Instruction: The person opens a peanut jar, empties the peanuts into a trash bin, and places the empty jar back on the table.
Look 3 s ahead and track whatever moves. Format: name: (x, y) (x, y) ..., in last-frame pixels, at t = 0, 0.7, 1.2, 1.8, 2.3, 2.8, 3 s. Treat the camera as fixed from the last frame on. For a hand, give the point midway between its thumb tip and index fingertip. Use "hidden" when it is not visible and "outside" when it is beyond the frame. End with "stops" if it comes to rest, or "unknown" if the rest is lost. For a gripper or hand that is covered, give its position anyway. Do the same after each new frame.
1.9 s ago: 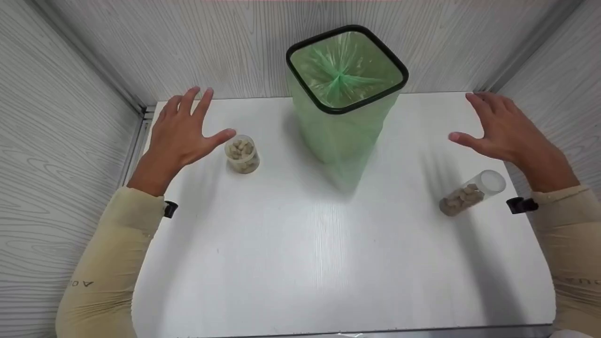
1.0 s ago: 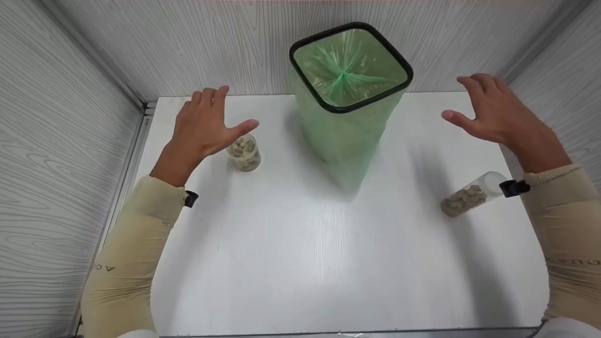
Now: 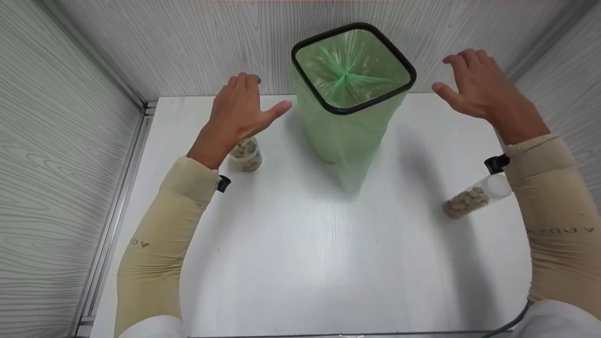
left hand: (270, 88) (291, 86) (303, 79) (311, 80) (311, 82) stops
right hand: (435, 67) (421, 53) (406, 44) (392, 40) stops

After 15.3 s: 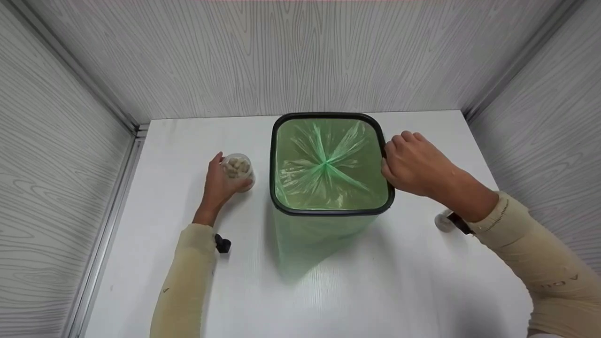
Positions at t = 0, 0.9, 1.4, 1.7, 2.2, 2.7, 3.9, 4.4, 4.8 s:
short clear peanut jar: (239, 173) (238, 172) (238, 171) (238, 171) (236, 174) (235, 167) (237, 158) (240, 154) (242, 152)
clear plastic jar lid: (237, 166) (237, 166) (236, 167) (236, 167) (235, 166) (235, 161) (238, 149) (243, 145) (246, 142)
left hand: (233, 161) (236, 167) (236, 168) (236, 168) (233, 168) (234, 163) (235, 153) (238, 149) (241, 146)
right hand: (392, 157) (392, 157) (392, 158) (390, 158) (390, 159) (389, 159) (390, 152) (385, 146) (378, 141)

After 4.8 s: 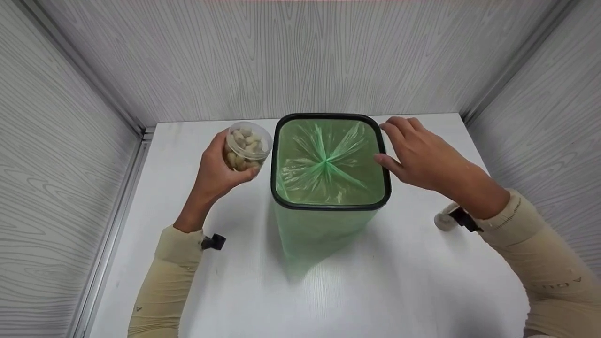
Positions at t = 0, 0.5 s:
right hand: (377, 139) (364, 136)

